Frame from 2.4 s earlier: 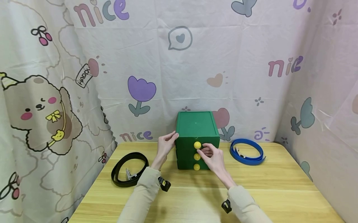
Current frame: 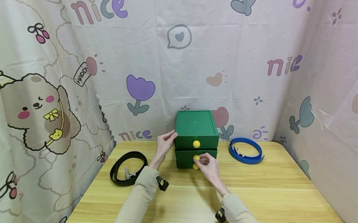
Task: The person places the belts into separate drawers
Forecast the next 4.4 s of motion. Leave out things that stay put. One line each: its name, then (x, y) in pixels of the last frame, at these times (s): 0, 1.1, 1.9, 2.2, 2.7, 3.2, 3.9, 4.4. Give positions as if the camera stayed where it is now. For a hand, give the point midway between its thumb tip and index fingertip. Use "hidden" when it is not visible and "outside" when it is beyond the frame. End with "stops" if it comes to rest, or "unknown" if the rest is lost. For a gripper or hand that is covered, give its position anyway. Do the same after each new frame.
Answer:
green middle drawer with yellow knob: (196, 157) (196, 161) (197, 163) (197, 165) (198, 167) (198, 170) (198, 173) (198, 176)
right hand: (193, 161) (193, 166) (193, 170) (194, 171) (194, 174) (195, 178) (195, 181) (196, 184)

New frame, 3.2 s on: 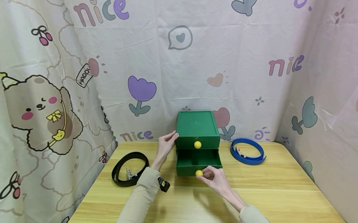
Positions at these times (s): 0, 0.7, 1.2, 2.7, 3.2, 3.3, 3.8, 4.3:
green middle drawer with yellow knob: (199, 171) (199, 174) (199, 176) (200, 180) stops
right hand: (196, 179) (196, 182) (197, 185) (197, 189) (206, 186) (210, 184) (233, 164) (243, 155)

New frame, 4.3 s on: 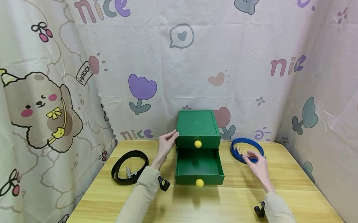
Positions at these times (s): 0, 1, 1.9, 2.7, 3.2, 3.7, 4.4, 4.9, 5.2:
coiled blue belt: (247, 151) (247, 150) (247, 151) (245, 150) (246, 146) (247, 142) (247, 148) (237, 154) (230, 159)
right hand: (243, 155) (243, 158) (246, 161) (246, 159) (248, 156) (250, 154) (256, 160) (248, 167) (242, 171)

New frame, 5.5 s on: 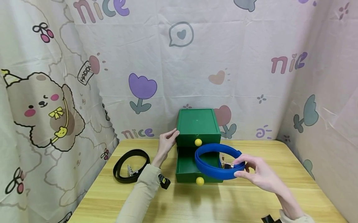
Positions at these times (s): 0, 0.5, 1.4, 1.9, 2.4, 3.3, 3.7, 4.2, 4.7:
coiled blue belt: (220, 162) (208, 163) (199, 161) stops
right hand: (231, 172) (218, 172) (206, 168) (205, 166) (203, 166) (201, 169) stops

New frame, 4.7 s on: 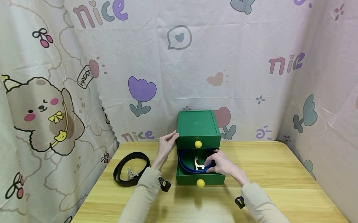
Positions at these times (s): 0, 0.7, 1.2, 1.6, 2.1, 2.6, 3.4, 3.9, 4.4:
right hand: (203, 172) (203, 171) (203, 165) (203, 160) (204, 159) (204, 167) (200, 184) (199, 188) (198, 188)

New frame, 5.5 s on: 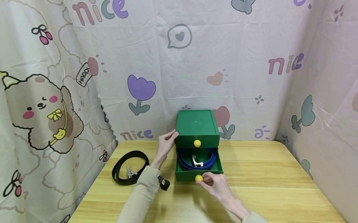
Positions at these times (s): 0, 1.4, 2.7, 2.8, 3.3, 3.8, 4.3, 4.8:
green middle drawer with yellow knob: (199, 177) (198, 169) (197, 164) (197, 163) (197, 161) (197, 160) stops
right hand: (196, 184) (195, 176) (195, 171) (194, 170) (194, 168) (194, 166) (194, 164) (194, 162)

